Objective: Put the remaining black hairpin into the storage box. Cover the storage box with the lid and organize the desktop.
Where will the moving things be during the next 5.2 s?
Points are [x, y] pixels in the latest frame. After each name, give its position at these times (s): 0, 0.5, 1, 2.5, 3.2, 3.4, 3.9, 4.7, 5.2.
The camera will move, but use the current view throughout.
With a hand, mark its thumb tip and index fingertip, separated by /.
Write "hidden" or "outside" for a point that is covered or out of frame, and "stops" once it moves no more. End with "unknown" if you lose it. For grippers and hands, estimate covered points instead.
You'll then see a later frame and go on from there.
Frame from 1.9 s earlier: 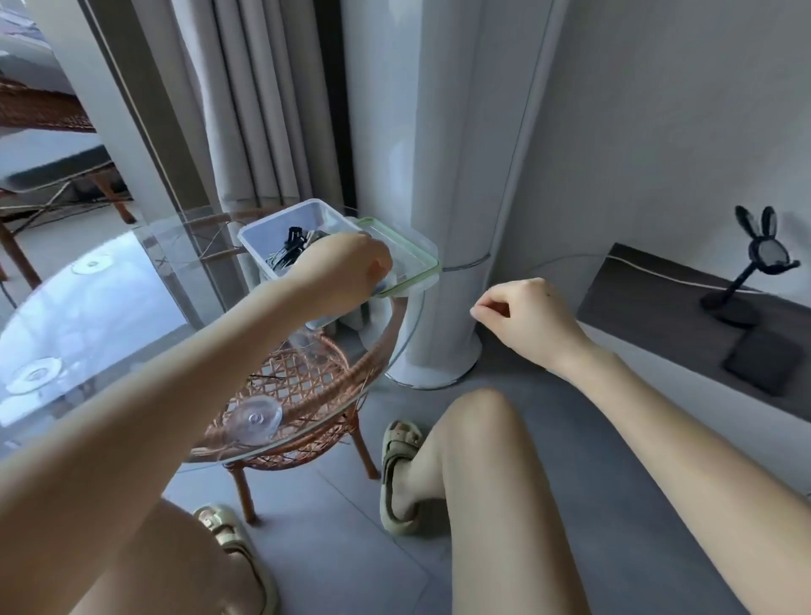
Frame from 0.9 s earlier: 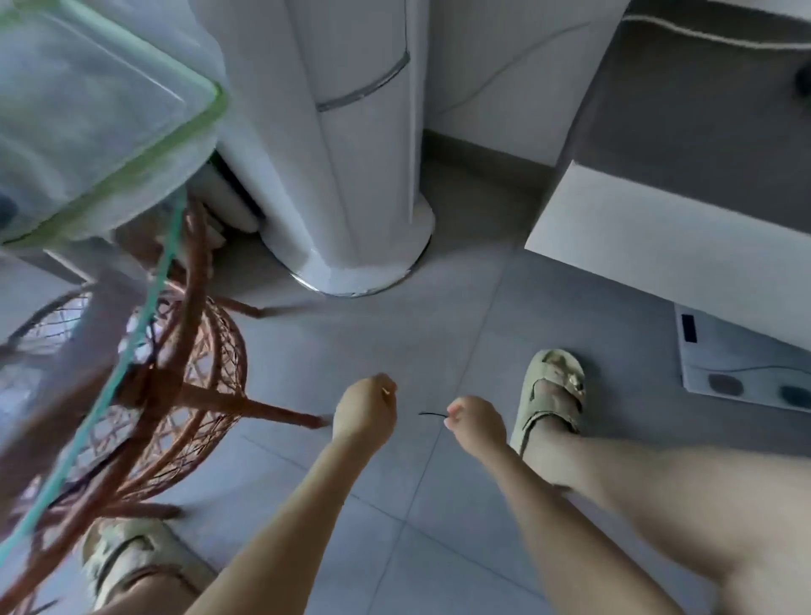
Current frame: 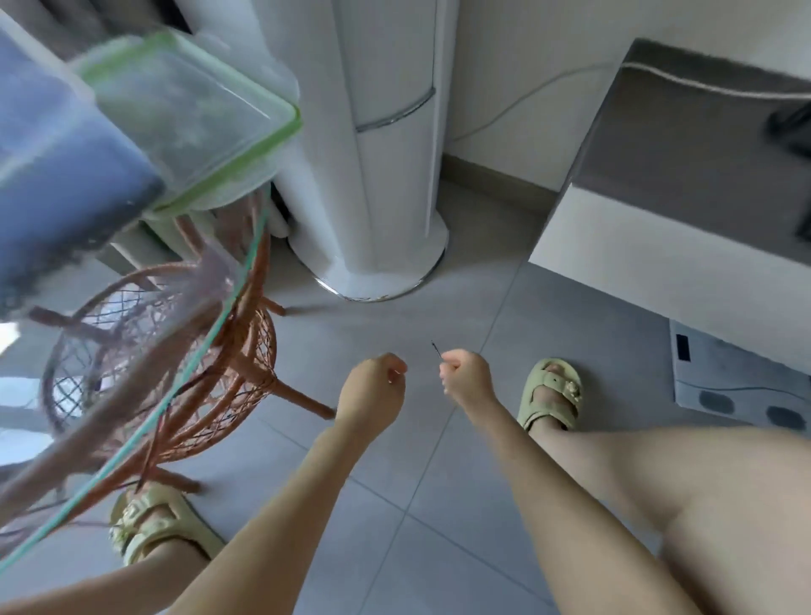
black hairpin: [437, 350] [211, 129] hidden hidden hidden hidden hidden hidden hidden
clear plastic storage box: [57, 178] [57, 178] [57, 178] [57, 178] [34, 167] outside outside outside outside
green-rimmed clear lid: [190, 124] [190, 124] [190, 124] [190, 124] [190, 124] [190, 124] [190, 124] [156, 118] outside
left hand: [394, 369]/[406, 363] [199, 398]/[254, 373] outside outside outside outside outside outside outside
right hand: [448, 369]/[446, 383] [237, 172]/[236, 168] outside outside [64, 100]/[66, 162] outside outside [149, 198]/[151, 207] outside

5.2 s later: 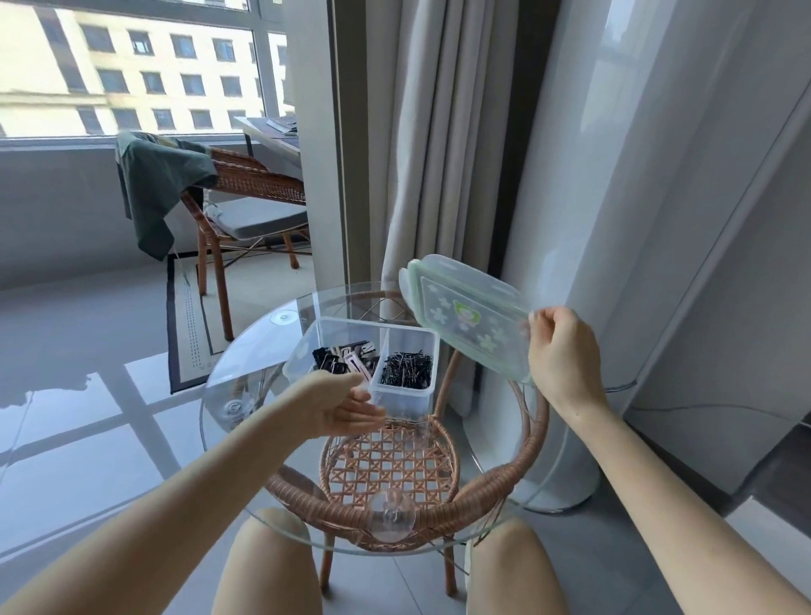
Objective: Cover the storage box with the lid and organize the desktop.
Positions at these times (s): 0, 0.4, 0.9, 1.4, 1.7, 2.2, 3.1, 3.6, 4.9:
green-rimmed clear lid: [471, 317] [380, 282] [361, 336] [394, 285] [430, 264] [362, 332] [352, 342] stops
left hand: [367, 383]/[373, 405] [311, 278]/[318, 300] [273, 352]/[267, 372] [256, 372]/[254, 386] [405, 355]/[395, 370] [297, 302]/[296, 317] [304, 340]/[297, 345] [310, 328]/[300, 336] [283, 349]/[285, 359]
right hand: [541, 308]/[535, 317] [469, 223]/[455, 253] [427, 309]/[430, 323] [452, 306]/[448, 310] [458, 324]/[455, 326] [425, 315]/[430, 334] [425, 321]/[428, 321] [438, 320]/[443, 315] [421, 338]/[437, 355]

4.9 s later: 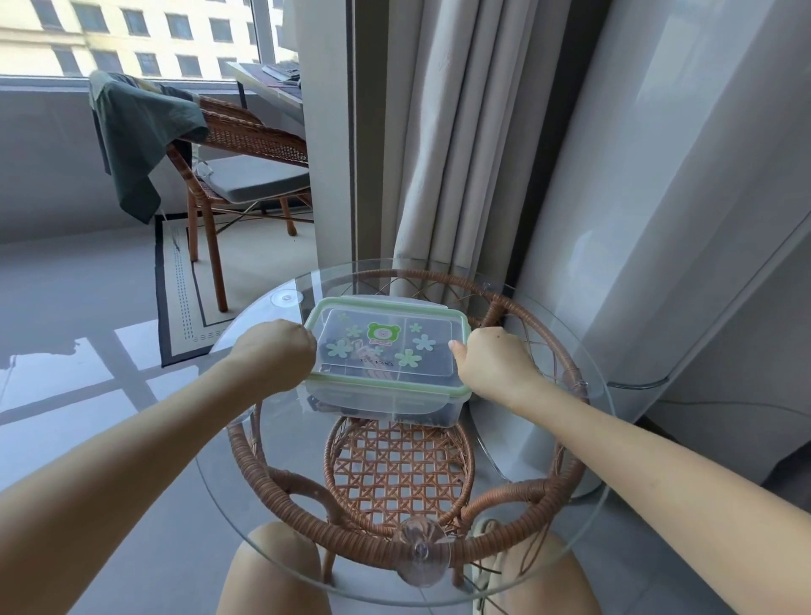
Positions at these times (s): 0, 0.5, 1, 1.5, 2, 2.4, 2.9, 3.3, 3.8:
clear plastic storage box: [384, 374] [386, 371] [425, 405] [423, 408] [375, 440] [116, 482] [121, 443] [303, 441] [405, 453]
green-rimmed clear lid: [385, 345] [387, 344] [425, 377] [422, 381] [377, 405] [137, 443] [128, 423] [308, 435] [407, 451]
left hand: [289, 342]/[291, 353] [316, 318]/[300, 358] [393, 306]/[358, 300] [353, 355]/[348, 394] [340, 417]/[313, 408] [86, 510]/[28, 505] [59, 448]/[50, 457] [247, 442]/[245, 445] [372, 439]/[366, 438]
right hand: [453, 335]/[471, 355] [455, 344]/[467, 364] [492, 363]/[513, 423] [466, 358]/[494, 391] [432, 398]/[460, 448] [208, 451]/[208, 505] [425, 382]/[425, 364] [447, 361]/[444, 351] [445, 359]/[446, 349]

